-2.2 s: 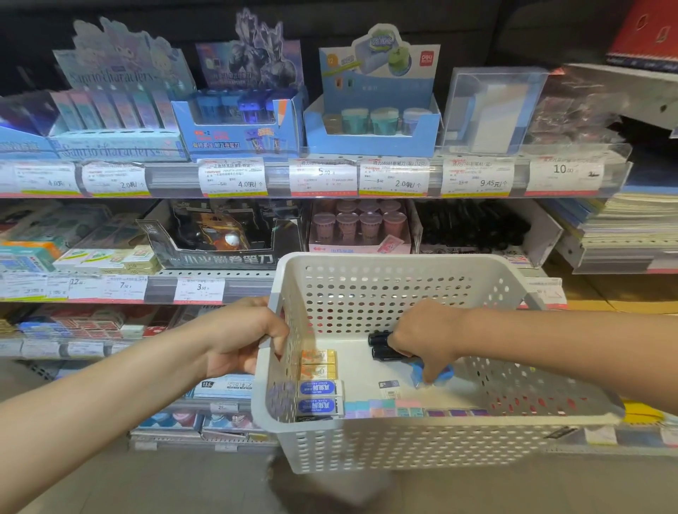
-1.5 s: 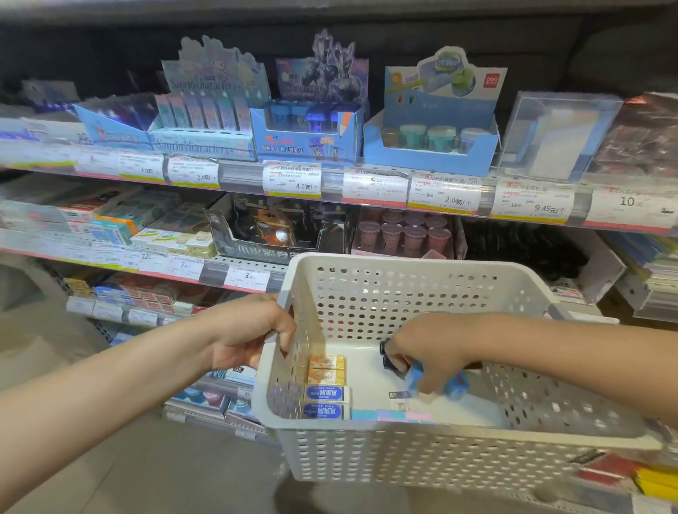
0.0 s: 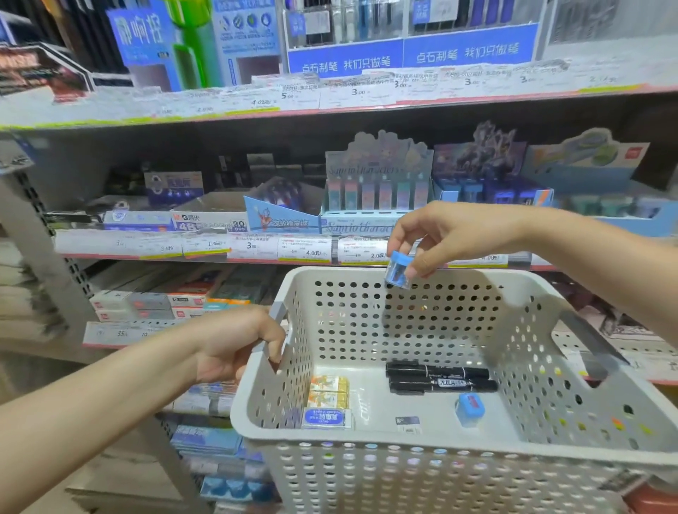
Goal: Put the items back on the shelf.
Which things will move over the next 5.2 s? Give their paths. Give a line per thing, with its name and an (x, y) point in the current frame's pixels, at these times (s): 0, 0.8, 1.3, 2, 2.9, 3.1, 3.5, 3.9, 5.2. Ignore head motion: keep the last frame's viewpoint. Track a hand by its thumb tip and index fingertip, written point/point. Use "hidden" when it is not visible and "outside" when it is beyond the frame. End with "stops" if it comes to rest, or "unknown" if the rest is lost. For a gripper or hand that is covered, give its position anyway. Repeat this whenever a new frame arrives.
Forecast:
white perforated plastic basket: (434, 394) (514, 373) (512, 365) (500, 357) (487, 356) (488, 358) (489, 357) (494, 358) (504, 351)
small blue pencil sharpener: (399, 269) (493, 188) (464, 196) (457, 196) stops
small blue pencil sharpener: (469, 409) (469, 409) (469, 409) (469, 409) (469, 409) (469, 409) (522, 381) (526, 389) (513, 265)
left hand: (274, 368)/(302, 345) (348, 353)/(375, 337) (362, 351)/(385, 338) (350, 341)/(373, 326) (344, 332)/(373, 316) (345, 334)/(369, 318) (349, 334)/(374, 320) (351, 334)/(377, 317) (364, 321)/(389, 309)
right hand: (405, 274)/(391, 261) (488, 190)/(476, 176) (466, 191)/(448, 177) (464, 195)/(445, 183) (494, 206)/(473, 204) (476, 287)/(476, 296) (525, 394)/(507, 363) (528, 395)/(518, 370) (503, 266)/(479, 262)

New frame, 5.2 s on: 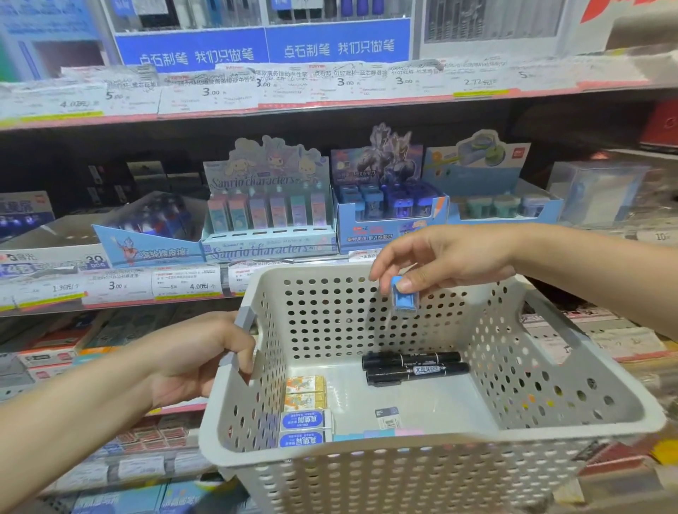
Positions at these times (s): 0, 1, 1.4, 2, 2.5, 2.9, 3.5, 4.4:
white perforated plastic basket: (408, 387) (394, 378) (395, 382) (384, 394) (373, 420) (390, 447) (541, 416) outside
small blue pencil sharpener: (405, 294) (377, 208) stops
bunch of black markers: (414, 367) (414, 367) (414, 367) (414, 367) (376, 393) (398, 423) (528, 405) (676, 419)
left hand: (241, 384)/(286, 350) (231, 386)/(273, 353) (233, 386)/(277, 350) (225, 396)/(270, 358) (220, 406)/(270, 371) (235, 425)/(289, 391) (384, 407)/(403, 378) (577, 438)/(545, 405)
right hand: (400, 290)/(376, 286) (382, 203)/(369, 194) (385, 198)/(378, 195) (380, 328)/(376, 337) (388, 404)/(385, 383) (410, 433)/(393, 399) (497, 405)/(483, 385) (595, 436)/(577, 414)

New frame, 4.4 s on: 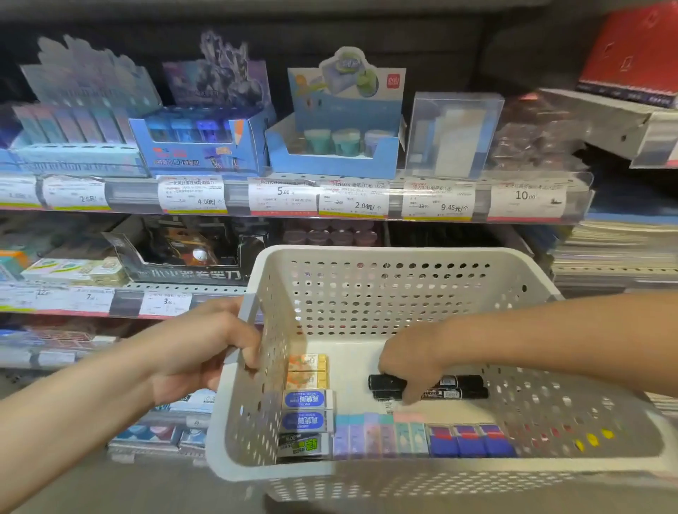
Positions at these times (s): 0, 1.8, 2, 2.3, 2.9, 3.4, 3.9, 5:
white perforated plastic basket: (415, 373) (365, 379) (369, 376) (372, 377) (382, 377) (393, 384) (404, 385) (170, 365)
bunch of black markers: (428, 387) hidden (413, 243) (418, 243) (429, 244) (429, 244) (429, 244) hidden
purple stick eraser with teal cap: (340, 436) (340, 436) (340, 436) (340, 436) (340, 436) (340, 436) (340, 436) (283, 422)
left hand: (247, 376)/(286, 349) (202, 404)/(255, 360) (200, 400)/(252, 358) (204, 397)/(255, 354) (221, 388)/(264, 354) (241, 389)/(280, 353) (244, 391)/(281, 355) (39, 343)/(79, 317)

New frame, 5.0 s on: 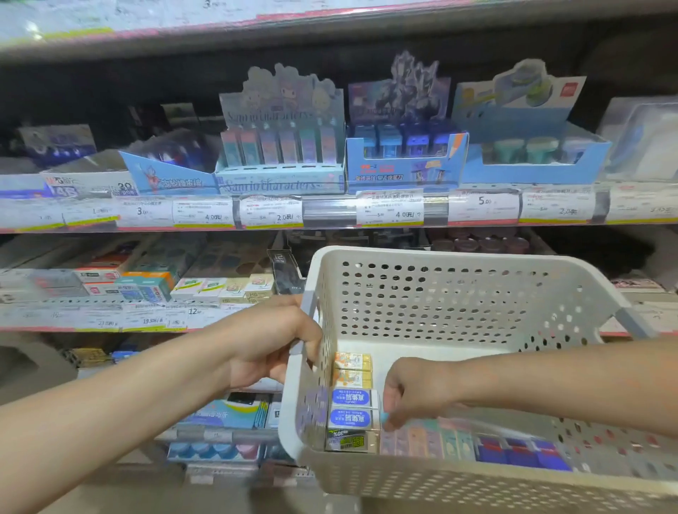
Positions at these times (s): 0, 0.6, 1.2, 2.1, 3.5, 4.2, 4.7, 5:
white perforated plastic basket: (471, 376) (395, 380) (367, 323) (326, 302) (323, 307) stops
purple stick eraser with teal cap: (387, 437) (284, 424) (310, 145) (310, 131) (315, 147) (300, 145) stops
purple stick eraser with teal cap: (402, 441) (402, 441) (402, 441) (402, 441) (402, 441) (402, 441) (290, 367) (273, 365)
left hand: (316, 360)/(340, 333) (230, 358)/(279, 333) (202, 322)/(247, 295) (170, 293)/(225, 276) (171, 297)/(227, 280) (175, 300)/(231, 276) (182, 299)/(232, 278) (181, 303)/(232, 283)
right hand: (380, 427)/(385, 415) (320, 412)/(342, 403) (328, 137)/(332, 133) (328, 112)/(328, 104) (344, 128)/(326, 130) (320, 342)/(320, 340) (297, 364)/(316, 361) (276, 372)/(285, 359)

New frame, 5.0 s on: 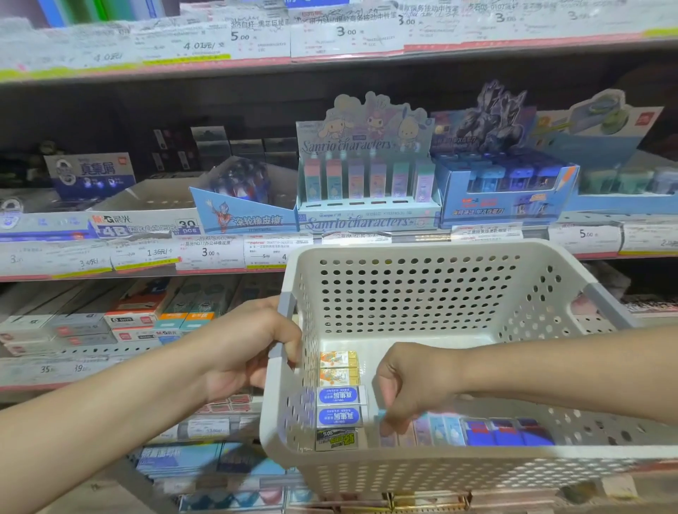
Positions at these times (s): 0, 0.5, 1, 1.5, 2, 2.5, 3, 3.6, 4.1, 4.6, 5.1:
purple stick eraser with teal cap: (387, 430) (410, 189) (405, 169) (402, 182) stops
pink stick eraser with blue cap: (406, 436) (406, 436) (406, 436) (406, 436) (406, 436) (406, 436) (404, 413) (395, 170) (381, 170) (382, 172) (379, 184)
right hand: (381, 435)/(395, 420) (414, 171)/(415, 161) (404, 148)/(398, 133) (407, 167)/(397, 161) (416, 251)/(396, 257) (422, 411)/(435, 416) (401, 397)/(397, 385) (403, 150)/(397, 138) (382, 145)/(371, 136) (385, 147)/(378, 136) (402, 170)/(371, 167)

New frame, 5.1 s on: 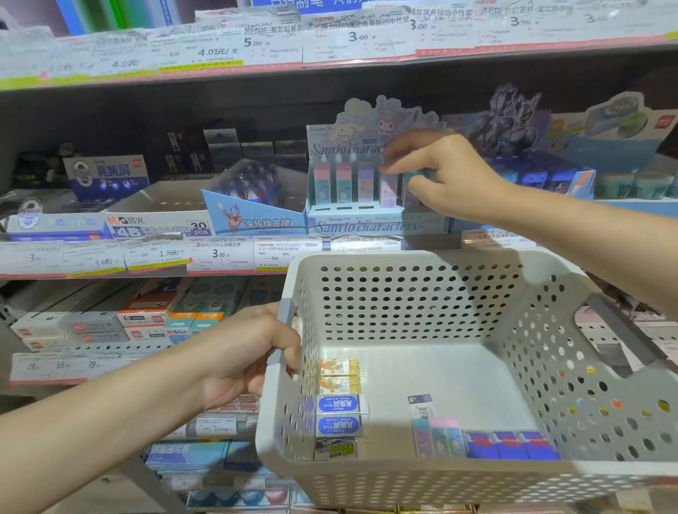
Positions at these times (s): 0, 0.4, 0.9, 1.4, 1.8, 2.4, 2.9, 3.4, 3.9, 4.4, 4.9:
white perforated plastic basket: (449, 378) (449, 381) (450, 380) (445, 382) (443, 384) (444, 387) (439, 385) stops
purple stick eraser with teal cap: (423, 438) (423, 438) (423, 438) (407, 433) (382, 254) (363, 176) (366, 188) stops
blue stick eraser with pink cap: (440, 438) (440, 438) (440, 438) (440, 438) (440, 438) (440, 438) (440, 438) (440, 438) (440, 438) (415, 447) (355, 333)
left hand: (291, 375)/(324, 340) (294, 373)/(328, 339) (297, 375)/(328, 342) (285, 385)/(323, 343) stops
right hand: (412, 174)/(381, 170) (421, 232)/(390, 228) (438, 416)/(450, 421) (407, 424)/(395, 412) (387, 240)/(377, 223) (373, 157)/(348, 142) (393, 170)/(360, 167) (391, 297)/(385, 317) (437, 414)/(452, 419) (424, 427)/(428, 422) (373, 317)/(372, 305)

